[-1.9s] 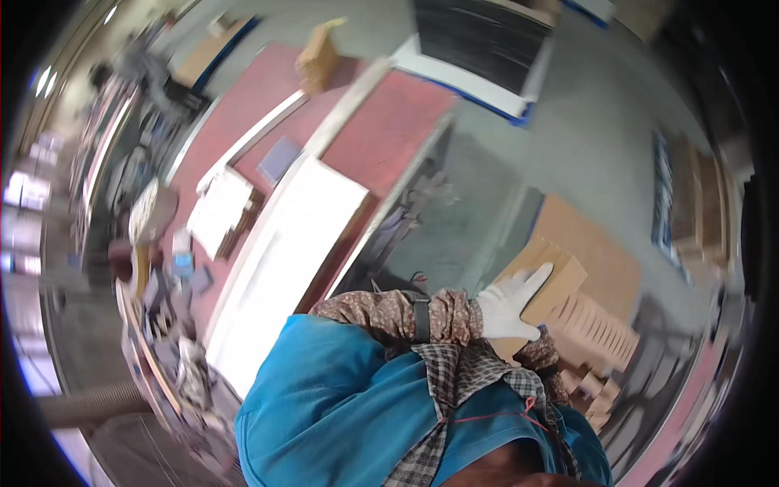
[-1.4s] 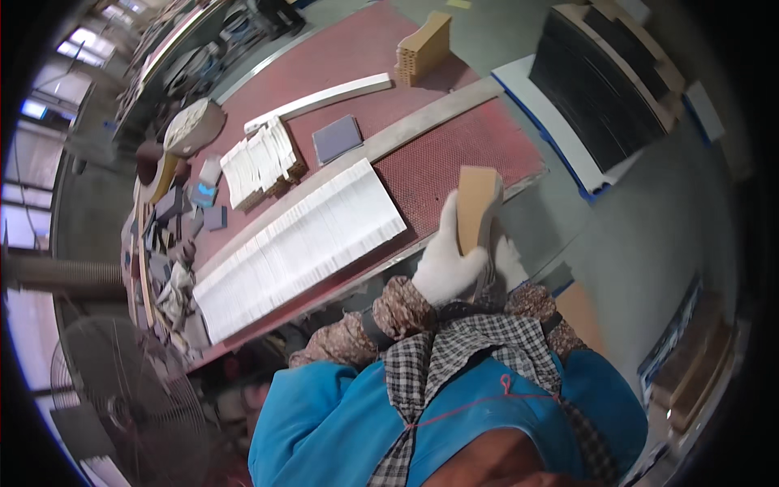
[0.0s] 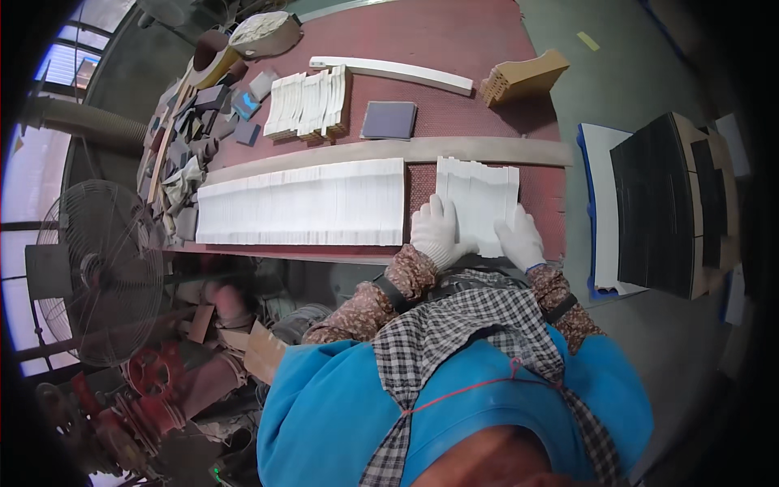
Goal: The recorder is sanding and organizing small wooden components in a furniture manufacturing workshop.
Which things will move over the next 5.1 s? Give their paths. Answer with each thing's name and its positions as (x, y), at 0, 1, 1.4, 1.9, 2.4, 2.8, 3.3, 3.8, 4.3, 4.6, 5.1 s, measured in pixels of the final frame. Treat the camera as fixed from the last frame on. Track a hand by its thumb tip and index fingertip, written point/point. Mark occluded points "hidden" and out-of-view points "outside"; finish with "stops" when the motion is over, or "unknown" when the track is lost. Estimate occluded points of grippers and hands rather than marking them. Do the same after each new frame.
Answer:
large bundle of white-edged wooden pieces: (477, 205) (453, 199) (453, 200) (450, 200) (450, 198) (452, 197) (452, 198) (456, 192) stops
left hand: (470, 246)/(448, 206) (439, 250)/(437, 196) (438, 250)/(434, 197) (429, 259)/(429, 201) (412, 250)/(409, 198) (413, 247)/(409, 197) (417, 247)/(412, 194) (452, 246)/(447, 195) (466, 241)/(472, 195) (479, 244)/(495, 205) (474, 249)/(492, 208)
right hand: (499, 224)/(520, 206) (462, 254)/(489, 202) (468, 254)/(488, 207) (462, 256)/(494, 203) (456, 249)/(491, 200) (454, 247)/(490, 197) (462, 247)/(489, 196) (461, 246)/(490, 194) (481, 241)/(496, 197) (499, 244)/(503, 201) (529, 173)/(530, 167)

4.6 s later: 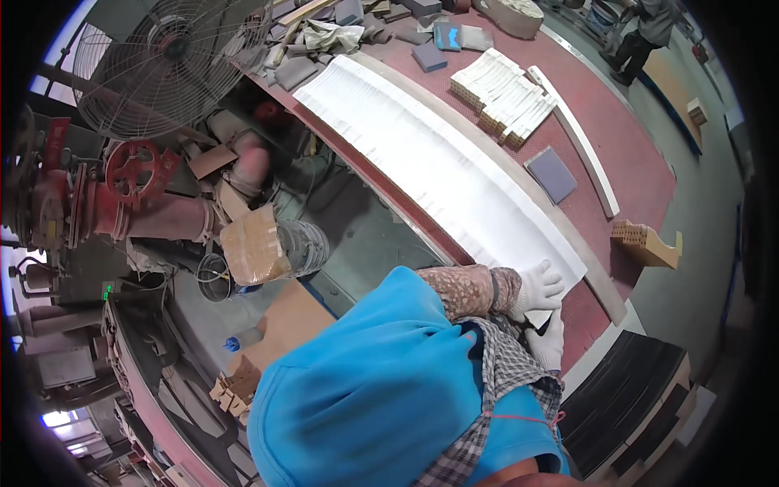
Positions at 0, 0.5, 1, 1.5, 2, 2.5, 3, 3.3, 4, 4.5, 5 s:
small bundle of white-edged wooden pieces: (654, 245) (654, 245) (646, 243) (646, 250) (647, 250) (651, 263) (574, 318) (562, 304) (567, 301) hidden hidden
small bundle of white-edged wooden pieces: (645, 246) (645, 246) (645, 246) (645, 246) (645, 246) (645, 246) (645, 246) (645, 246) (645, 246) (630, 235) (637, 224)
left hand: (520, 318)/(557, 304) (514, 319)/(554, 304) (511, 316)/(549, 300) (508, 317)/(550, 301) (513, 323)/(551, 303) (510, 320)/(550, 302) (512, 316)/(550, 298) (512, 313)/(551, 294) (531, 334)/(564, 303) (554, 320)/(567, 307) (571, 304)/(576, 298)
right hand: (529, 330)/(557, 304) (593, 305)/(594, 300) (660, 229)/(650, 250) (646, 240)/(646, 253) (645, 240)/(653, 254) (651, 258)/(648, 261) (572, 310)/(571, 301) (555, 306)/(557, 308) (555, 315)/(557, 303) (635, 251)/(646, 234) (637, 196)/(633, 200)

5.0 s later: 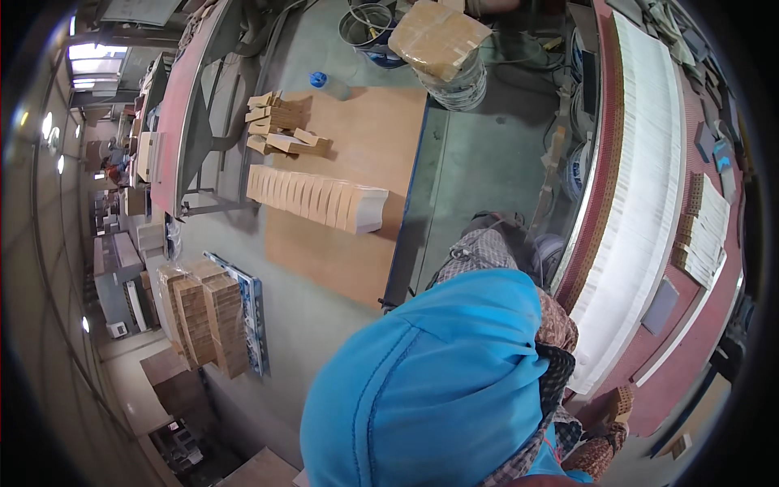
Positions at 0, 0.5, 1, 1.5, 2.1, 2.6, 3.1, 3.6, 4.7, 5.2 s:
small bundle of white-edged wooden pieces: (621, 407) (615, 406) (547, 408) (550, 377) (547, 382) hidden hidden hidden hidden hidden
small bundle of white-edged wooden pieces: (610, 403) (610, 403) (610, 403) (610, 403) (610, 403) (609, 389) (598, 417) (532, 441) (527, 388) (531, 399)
left hand: (552, 375)/(559, 378) (543, 371)/(564, 377) (524, 361)/(559, 377) (521, 358)/(556, 381) (517, 363)/(538, 385) (514, 363)/(534, 384) (516, 363)/(537, 385) (520, 361)/(541, 385) (522, 361)/(547, 383) (522, 364)/(548, 385)
right hand: (641, 398)/(637, 394) (631, 401)/(628, 397) (544, 399)/(555, 393) (543, 372)/(546, 372) (581, 419)/(578, 415) (621, 401)/(612, 400) (600, 423)/(603, 418) (527, 446)/(541, 442) (528, 394)/(532, 401) (520, 383)/(527, 410)

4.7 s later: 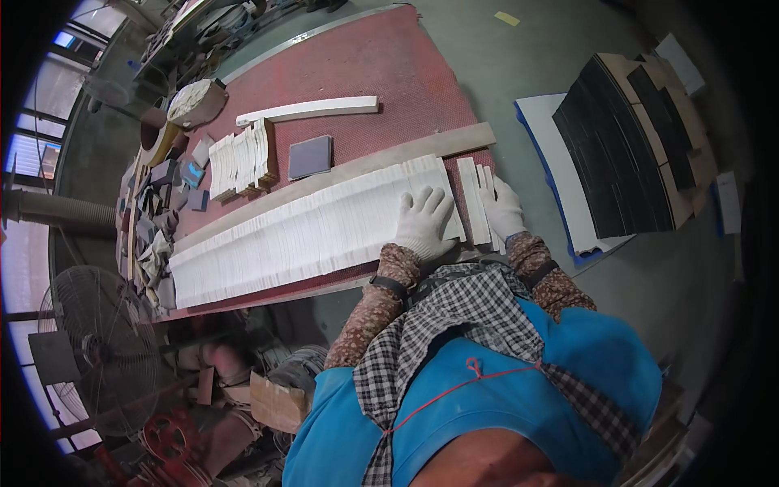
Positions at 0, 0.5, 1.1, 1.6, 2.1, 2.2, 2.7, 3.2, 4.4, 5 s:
small bundle of white-edged wooden pieces: (478, 200) (479, 192) (530, 121) (486, 185) (549, 109) (559, 141) (482, 197) (497, 187) (467, 192) (466, 187)
right hand: (484, 192)/(490, 175) (476, 218)/(498, 177) (527, 166)/(559, 118) (487, 214)/(495, 182) (530, 170)/(556, 133) (525, 189)/(549, 161) (486, 228)/(494, 199) (492, 222)/(498, 195) (475, 231)/(482, 190) (475, 240)/(482, 189)

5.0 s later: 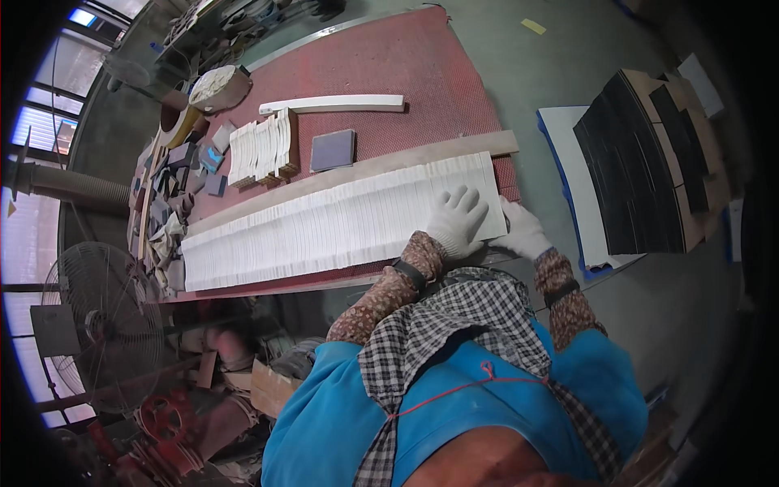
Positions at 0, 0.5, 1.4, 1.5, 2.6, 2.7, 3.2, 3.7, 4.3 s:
long white wooden bar: (331, 103) (331, 103) (331, 103) (331, 103) (331, 103) (331, 103) (316, 105) (362, 129) (398, 290)
left hand: (480, 244)/(484, 202) (483, 247)/(484, 205) (492, 240)/(484, 198) (492, 241)/(483, 198) (473, 250)/(467, 208) (473, 250)/(468, 208) (478, 246)/(472, 209) (475, 239)/(470, 207) (357, 286)/(375, 280)
right hand: (491, 246)/(501, 196) (495, 246)/(499, 210) (502, 191)/(499, 189) (503, 194)/(500, 192) (475, 136)/(484, 118) (450, 117)/(456, 97) (377, 108)/(383, 94) (460, 131)/(464, 137) (489, 286)/(484, 265)

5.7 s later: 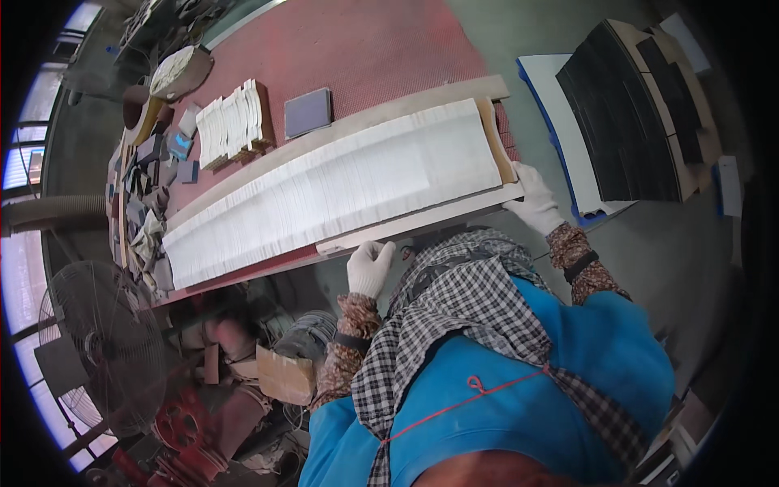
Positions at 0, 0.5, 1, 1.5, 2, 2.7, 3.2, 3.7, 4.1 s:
long white wooden bar: (420, 219) (426, 217) (432, 215) (418, 206) (438, 216) (439, 218) (440, 212) (437, 214) (431, 218)
yellow-green electric pad sander: hidden hidden hidden hidden hidden hidden (571, 265) (627, 206) (595, 136)
left hand: (389, 242)/(385, 253) (403, 234)/(384, 191) (401, 232)/(386, 186) (391, 224)/(380, 174) (397, 234)/(386, 184) stops
right hand: (506, 201)/(515, 162) (498, 207)/(505, 162) (495, 205)/(510, 165) (442, 262)/(456, 247) (392, 215)/(396, 199) (428, 231)/(435, 211) (578, 273)/(600, 263) (652, 222)/(643, 205) (619, 137)/(598, 126)

